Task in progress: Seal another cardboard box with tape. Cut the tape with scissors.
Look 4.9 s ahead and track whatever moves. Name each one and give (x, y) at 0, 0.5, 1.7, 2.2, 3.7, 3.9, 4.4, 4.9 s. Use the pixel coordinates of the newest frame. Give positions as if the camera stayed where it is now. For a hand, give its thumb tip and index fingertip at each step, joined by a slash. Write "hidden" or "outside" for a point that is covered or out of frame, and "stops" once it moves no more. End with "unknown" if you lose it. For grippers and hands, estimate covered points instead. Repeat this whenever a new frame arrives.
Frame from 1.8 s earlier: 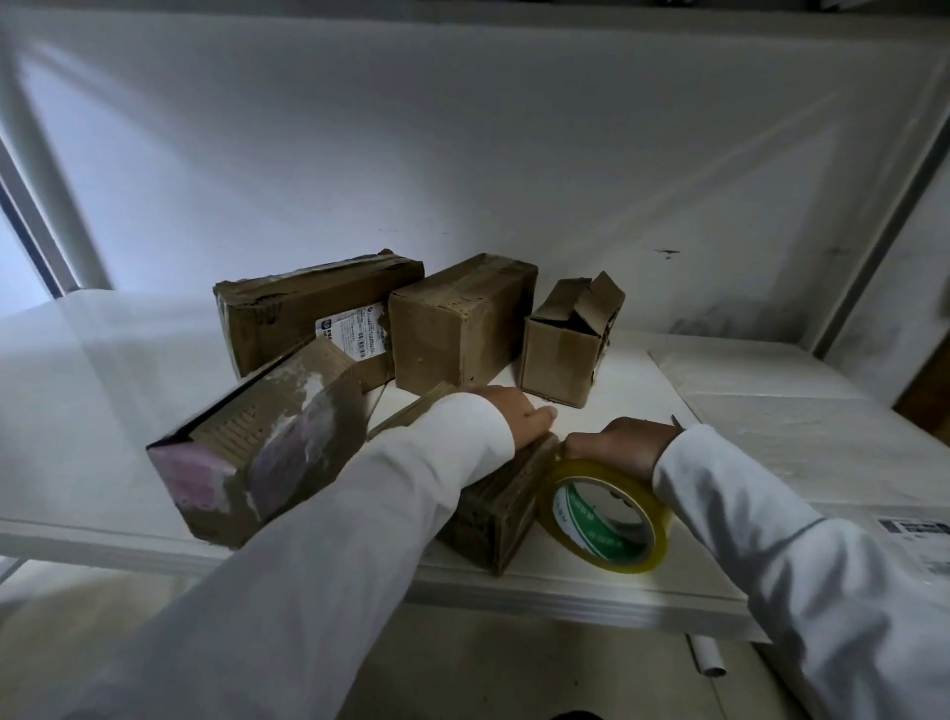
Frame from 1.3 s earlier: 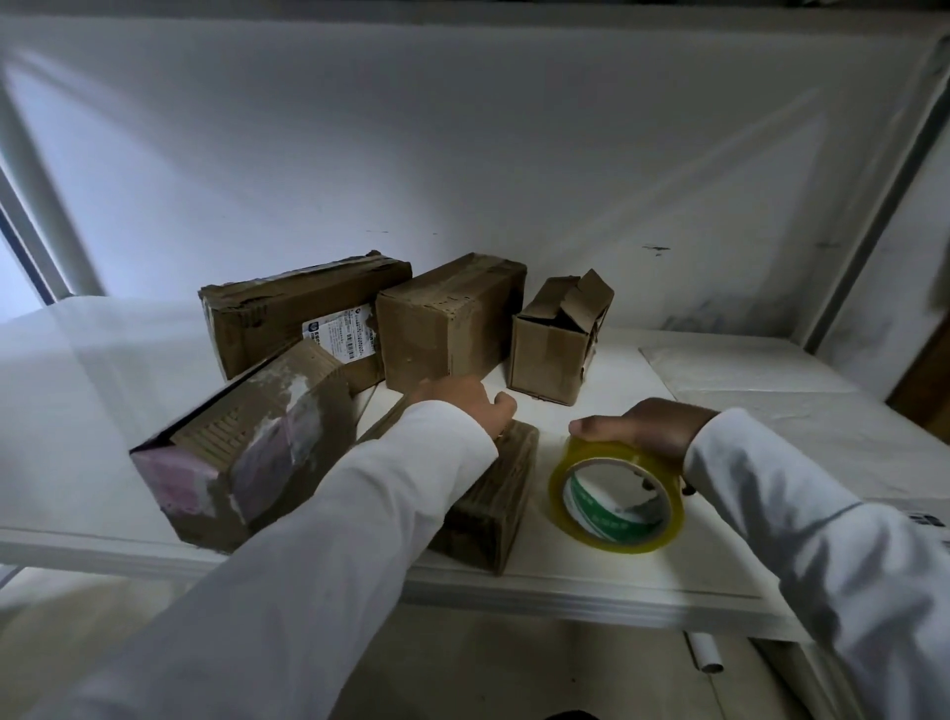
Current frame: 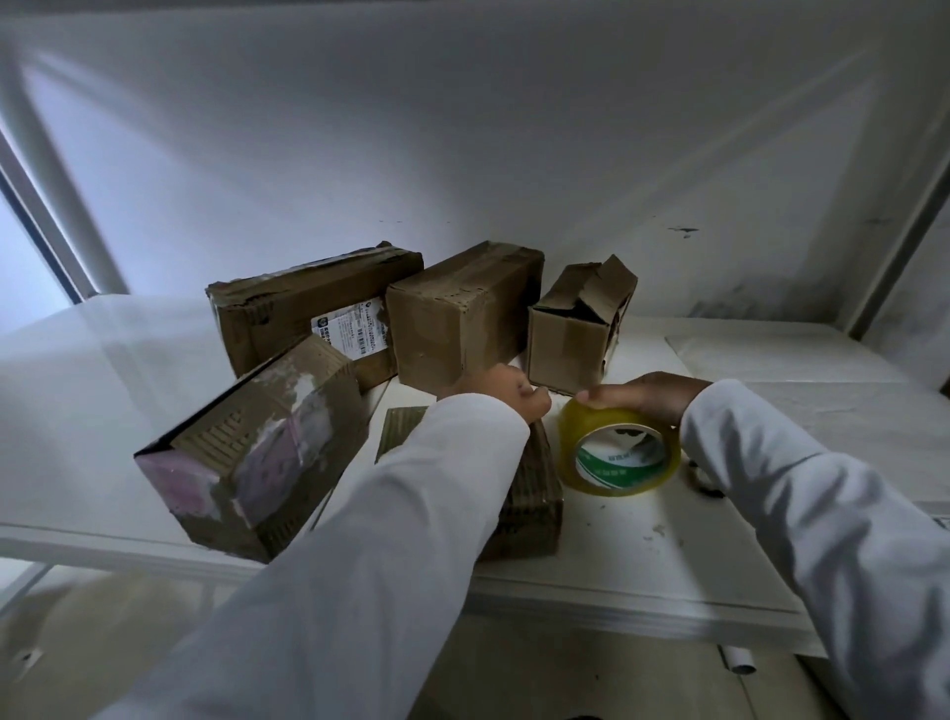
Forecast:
black-handled scissors: (702, 478) (712, 452) (661, 409) (613, 508) (577, 476) (583, 472) (561, 501) (551, 508)
small brown cardboard box: (502, 487) (500, 488) (518, 485) stops
left hand: (541, 383)/(526, 399) (572, 413)/(563, 411) (553, 403)/(564, 409) (554, 402)/(565, 413) (519, 381)/(539, 379) (518, 381)/(538, 379) (518, 382)/(536, 379) (528, 382)/(532, 393)
right hand: (572, 395)/(593, 414) (689, 395)/(719, 411) (686, 394)/(639, 467) (648, 500)/(600, 570) (562, 434)/(568, 523) (574, 423)/(578, 513) (564, 428)/(574, 491) (566, 412)/(575, 510)

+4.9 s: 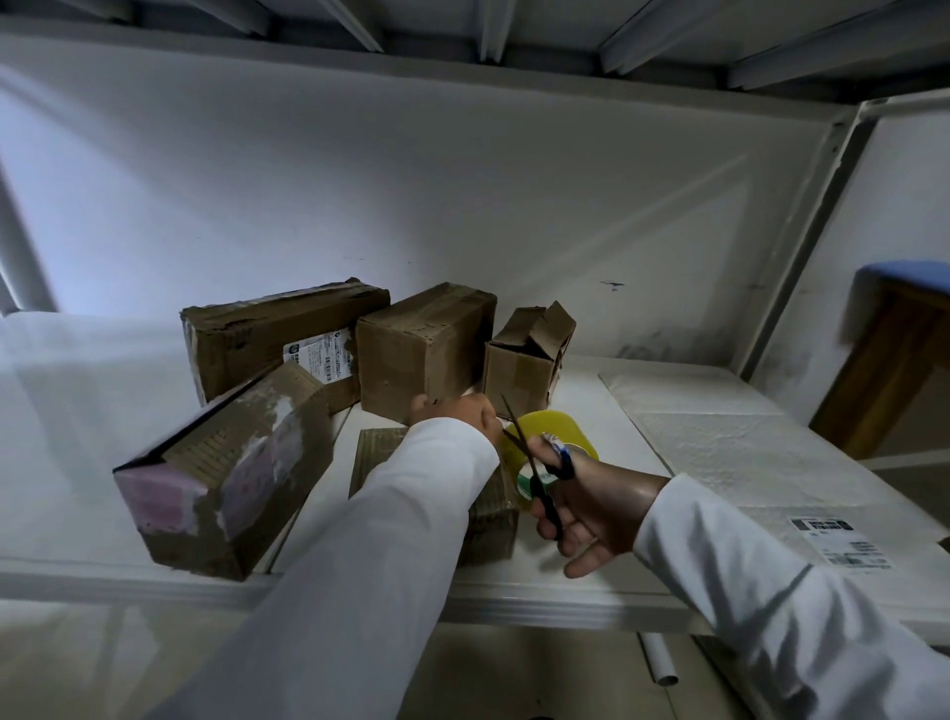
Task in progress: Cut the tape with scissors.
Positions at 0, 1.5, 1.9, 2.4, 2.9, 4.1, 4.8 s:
yellow packing tape roll: (551, 448) (556, 462) (590, 450) (661, 462) stops
black-handled scissors: (537, 468) (639, 481) (641, 505) stops
small brown cardboard box: (475, 502) (474, 499) (474, 499) (474, 499) (474, 498) (434, 493) (428, 499)
left hand: (487, 408)/(488, 418) (543, 450)/(525, 428) (488, 393)/(489, 373) (459, 387)/(468, 377) (463, 389)/(473, 383) (414, 407)/(376, 421) (415, 406)/(397, 413)
right hand: (522, 431)/(529, 514) (617, 436)/(627, 441) (609, 401)/(600, 418) (565, 391)/(567, 419) (496, 423)/(488, 456) (476, 403)/(456, 424) (425, 422)/(432, 436)

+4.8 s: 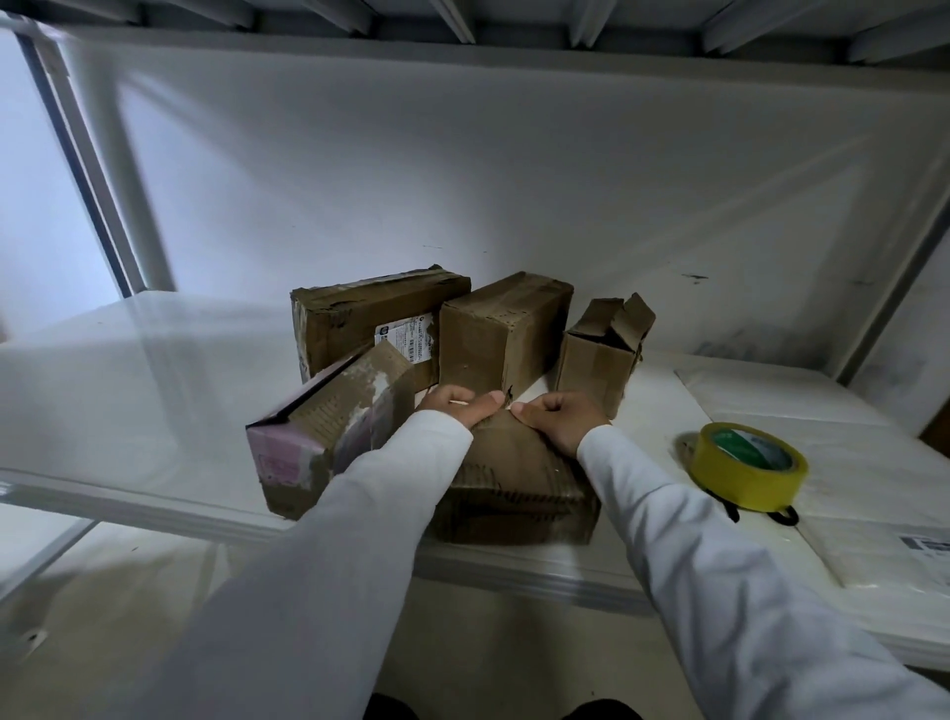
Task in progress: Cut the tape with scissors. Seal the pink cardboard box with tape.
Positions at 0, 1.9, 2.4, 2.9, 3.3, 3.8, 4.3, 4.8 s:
yellow packing tape roll: (748, 466) (748, 466) (740, 455) (761, 410) (715, 368) (712, 368) (671, 357) (601, 374)
small brown cardboard box: (514, 477) (592, 421) (604, 388) stops
cardboard box with pink patches: (334, 428) (368, 431) (483, 453) (489, 460) (502, 456) (516, 380) (528, 394) (493, 400)
left hand: (498, 389)/(478, 395) (378, 418)/(334, 389) (501, 395)/(448, 418) (476, 393)/(427, 403) (456, 378)/(428, 386) (436, 289)/(442, 333) (471, 384)/(453, 345) (477, 318)/(462, 309)
right hand: (507, 404)/(512, 418) (625, 382)/(672, 380) (695, 467)/(712, 458) (749, 402)/(756, 409) (708, 333)/(694, 343) (706, 333)/(695, 346) (678, 316)/(661, 329) (601, 305)/(594, 320)

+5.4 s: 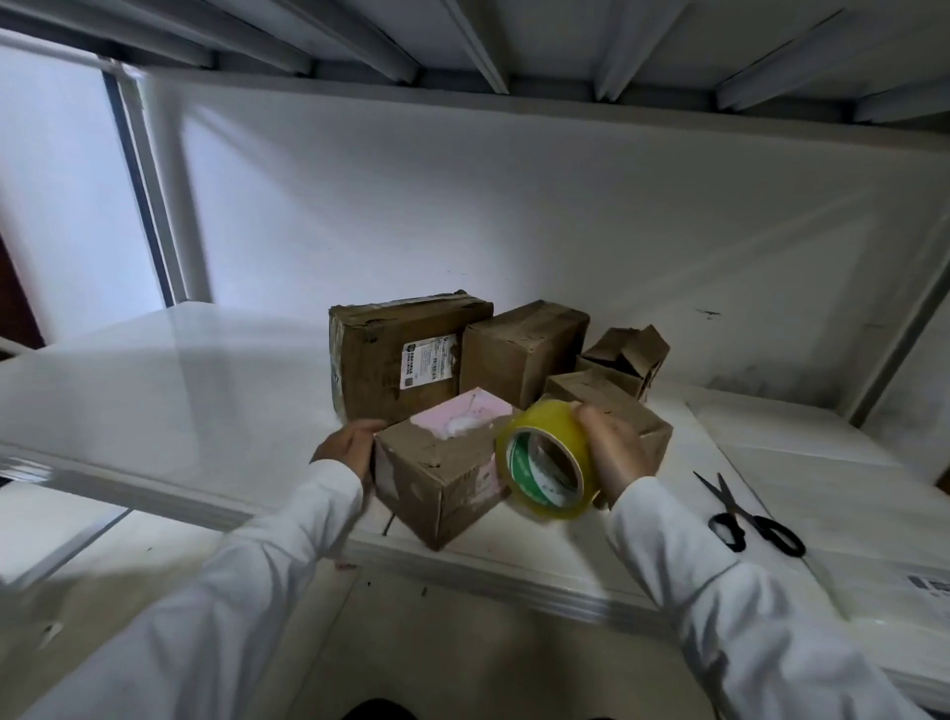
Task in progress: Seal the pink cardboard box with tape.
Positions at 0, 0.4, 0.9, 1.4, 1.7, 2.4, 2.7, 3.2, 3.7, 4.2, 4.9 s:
yellow packing tape roll: (548, 460) (550, 455) (564, 458) (563, 452) (565, 451) (559, 450) (566, 457) (525, 469) (556, 443) (536, 526) (511, 532)
cardboard box with pink patches: (444, 465) (485, 474) (485, 474) (485, 474) (485, 474) (485, 474) (485, 474) (485, 474) (485, 474) (440, 448) (440, 438)
left hand: (361, 424)/(374, 423) (497, 384)/(499, 412) (535, 402)/(536, 417) (534, 405)/(540, 409) (546, 396)/(539, 406) (532, 398)/(532, 411) (547, 405)/(533, 423) (505, 413)/(507, 416) (495, 360)/(500, 368) (411, 403)/(405, 411) (394, 400)/(384, 371)
right hand: (575, 393)/(581, 401) (553, 402)/(549, 424) (556, 406)/(554, 426) (554, 402)/(559, 421) (557, 402)/(563, 423) (550, 383)/(559, 398) (561, 378)/(560, 401) (503, 455)/(521, 427) (502, 392)/(536, 394) (493, 432)/(496, 454) (442, 446)/(455, 421)

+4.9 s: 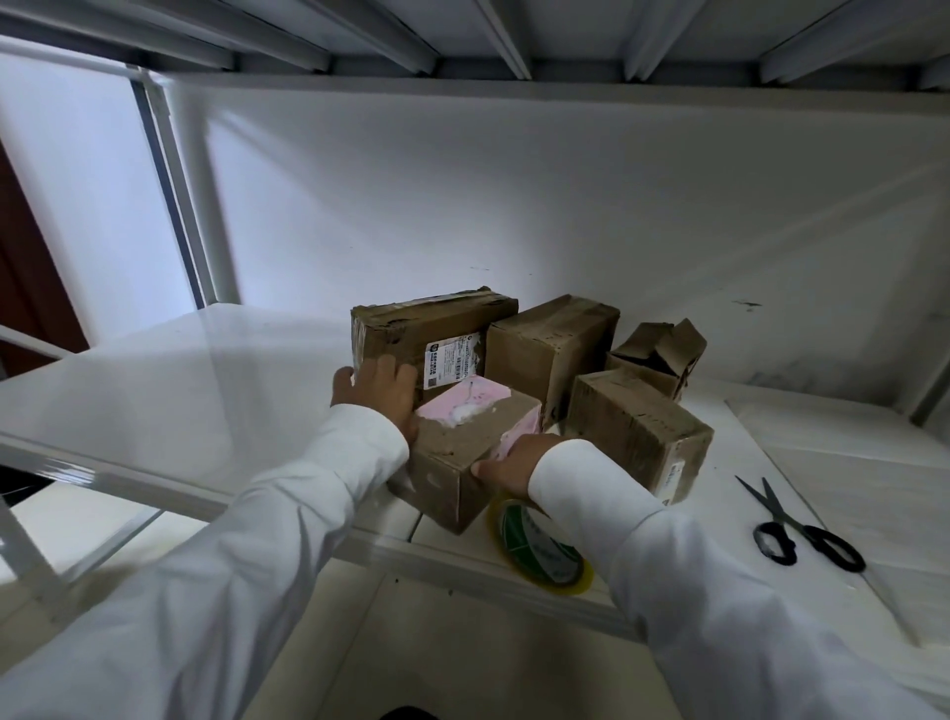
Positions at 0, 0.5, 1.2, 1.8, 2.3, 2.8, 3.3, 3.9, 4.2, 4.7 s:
yellow packing tape roll: (540, 543) (541, 542) (539, 538) (543, 538) (535, 448) (469, 385) (463, 379) (502, 419) (524, 492) (508, 496)
cardboard box with pink patches: (465, 448) (469, 443) (471, 445) (463, 447) (461, 457) (470, 450) (471, 447) (448, 435) (484, 412) (484, 415)
left hand: (417, 403)/(407, 373) (452, 405)/(438, 379) (439, 406)/(442, 359) (424, 406)/(394, 429) (423, 416)/(428, 456) (451, 397)/(435, 382) (482, 442)/(405, 380) (488, 451)/(423, 385) (476, 455)/(419, 389) (478, 489)/(412, 420)
right hand: (467, 451)/(480, 424) (470, 450)/(477, 427) (469, 450)/(480, 427) (473, 449)/(483, 426) (475, 375)/(498, 371) (450, 323)/(450, 366) (440, 333)/(455, 351) (454, 366)/(483, 381) (466, 439)/(480, 402) (460, 446)/(493, 439)

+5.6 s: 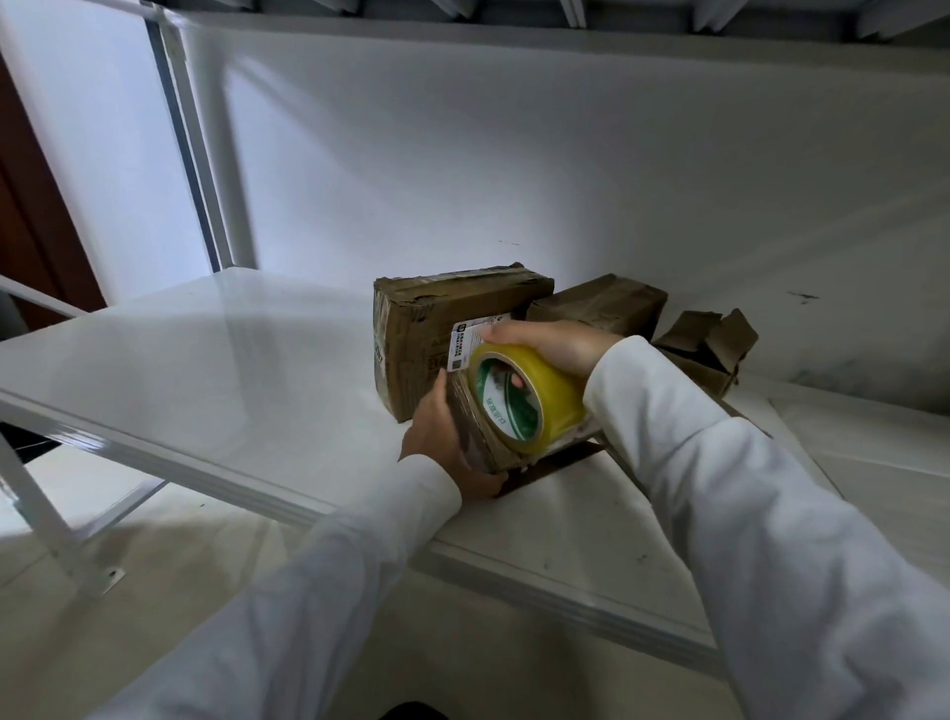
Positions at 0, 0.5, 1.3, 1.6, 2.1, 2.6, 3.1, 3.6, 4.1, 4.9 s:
yellow packing tape roll: (525, 398) (531, 401) (517, 389) (479, 357) (479, 357) (473, 356) (510, 387) (563, 475) (551, 499) (511, 380)
cardboard box with pink patches: (502, 441) (503, 440) (499, 438) (495, 423) (502, 420) (494, 427) (486, 428) (498, 402) (507, 403) (467, 416)
left hand: (517, 459)/(447, 367) (519, 483)/(446, 369) (507, 445)/(439, 374) (499, 457)/(423, 393) (502, 463)/(426, 395) (501, 459)/(426, 401) (507, 452)/(430, 392) (501, 445)/(434, 395) (498, 444)/(433, 389) (511, 449)/(430, 363)
right hand: (475, 332)/(494, 360) (487, 331)/(491, 373) (488, 320)/(493, 358) (491, 453)/(500, 379) (502, 438)/(513, 391) (465, 338)/(492, 310) (480, 339)/(507, 357) (502, 426)/(534, 414) (495, 438)/(525, 411) (459, 322)/(485, 333)

